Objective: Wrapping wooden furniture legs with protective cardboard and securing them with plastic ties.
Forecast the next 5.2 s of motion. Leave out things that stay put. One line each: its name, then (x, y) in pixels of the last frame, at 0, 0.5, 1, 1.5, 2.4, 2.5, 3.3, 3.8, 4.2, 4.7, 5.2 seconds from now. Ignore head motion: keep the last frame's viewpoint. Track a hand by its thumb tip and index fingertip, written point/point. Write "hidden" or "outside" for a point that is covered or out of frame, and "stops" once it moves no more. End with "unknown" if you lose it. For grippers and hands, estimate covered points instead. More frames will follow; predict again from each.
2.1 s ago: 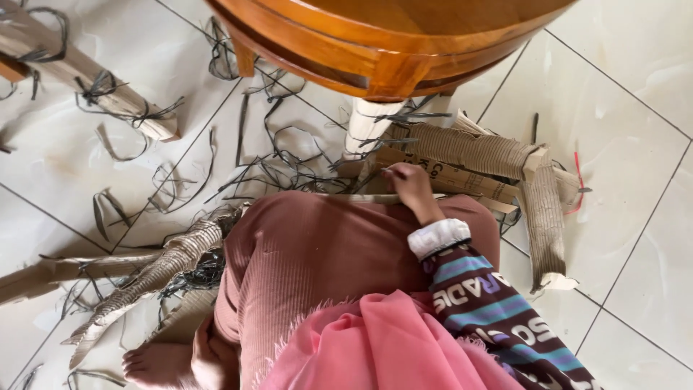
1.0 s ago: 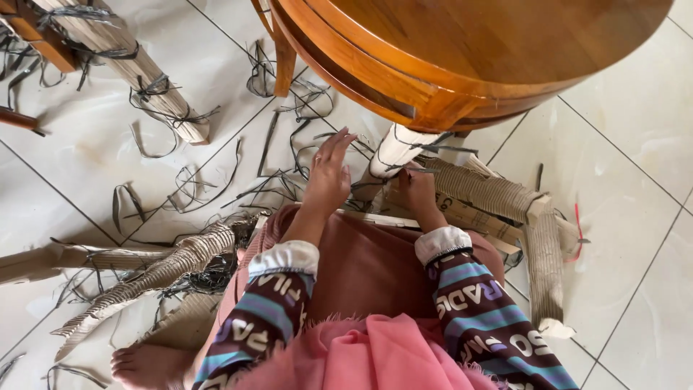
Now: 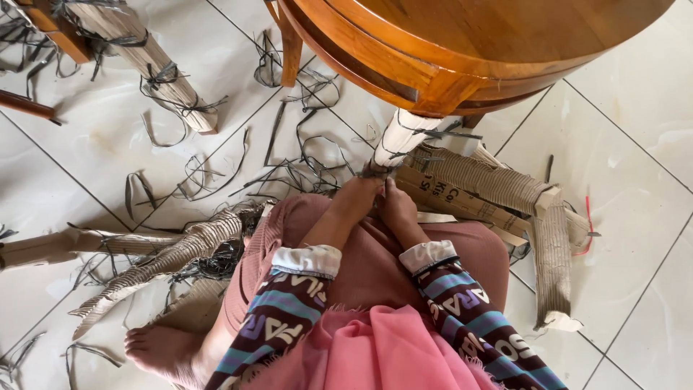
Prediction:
left hand: (377, 187)/(376, 190) (394, 175)/(393, 176) (402, 168)/(403, 169) (395, 173)/(397, 172) (386, 186)/(390, 184) (381, 184)/(390, 179) (374, 189)/(384, 186) (377, 183)/(381, 173) (376, 180)/(380, 166) (380, 180)/(377, 170) (377, 197)/(372, 197)
right hand: (380, 193)/(386, 180) (381, 181)/(381, 184) (393, 180)/(388, 186) (388, 181)/(390, 186) (386, 194)/(385, 187) (384, 200)/(383, 196) (386, 183)/(387, 182) (385, 183)/(384, 187) (386, 186)/(377, 187) (390, 191)/(383, 189) (381, 192)/(376, 190)

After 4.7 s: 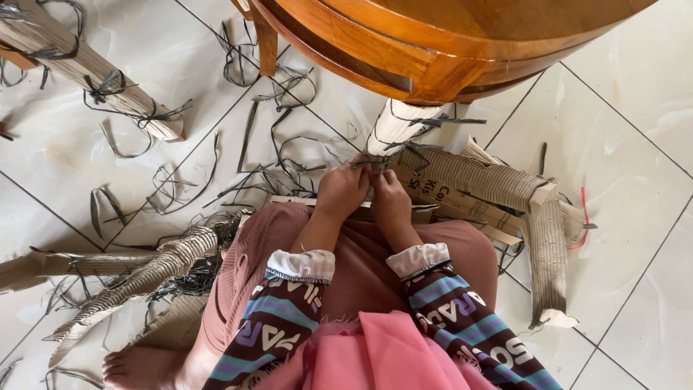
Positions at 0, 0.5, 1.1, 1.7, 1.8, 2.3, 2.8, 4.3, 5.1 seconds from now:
left hand: (368, 173)/(364, 162) (366, 190)/(362, 191) (363, 184)/(355, 186) (358, 172)/(357, 172) (355, 172)/(356, 170) (356, 170)/(358, 168) (354, 169)/(356, 165) (348, 165)/(354, 168) (357, 173)/(363, 180)
right hand: (380, 184)/(371, 183) (369, 186)/(364, 184) (364, 188)/(363, 182) (369, 183)/(367, 178) (369, 184)/(367, 178) (368, 184)/(366, 177) (367, 184)/(364, 176) (373, 188)/(369, 181) (380, 181)/(380, 178)

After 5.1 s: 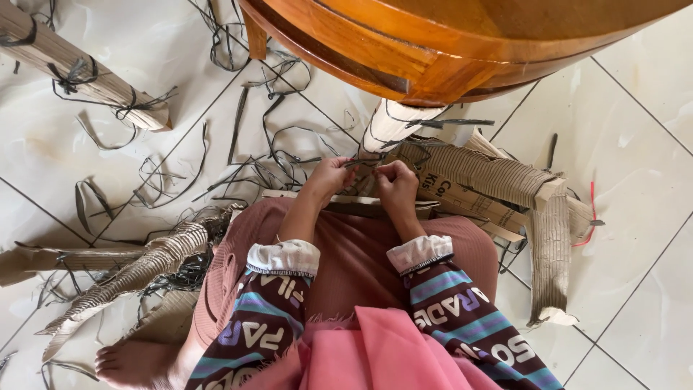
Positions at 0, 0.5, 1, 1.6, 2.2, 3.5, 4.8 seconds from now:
left hand: (353, 164)/(359, 172) (356, 148)/(359, 153) (367, 162)/(357, 163) (370, 168)/(363, 168) stops

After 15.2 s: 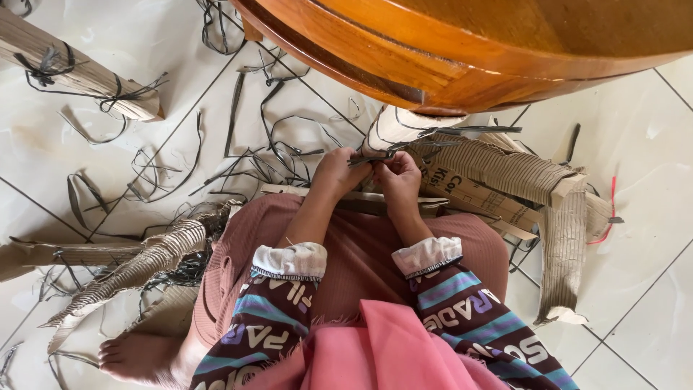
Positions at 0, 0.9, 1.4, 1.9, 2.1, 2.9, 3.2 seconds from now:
left hand: (375, 166)/(359, 168) (367, 172)/(361, 168) (364, 166)/(365, 169) (368, 163)/(360, 173) (369, 165)/(361, 172) (365, 164)/(356, 159) (347, 167)/(346, 155)
right hand: (377, 163)/(384, 162) (375, 164)/(384, 165) (374, 164)/(387, 165) (372, 163)/(387, 164) (373, 164)/(386, 161) (394, 156)/(407, 154) (404, 161)/(419, 156)

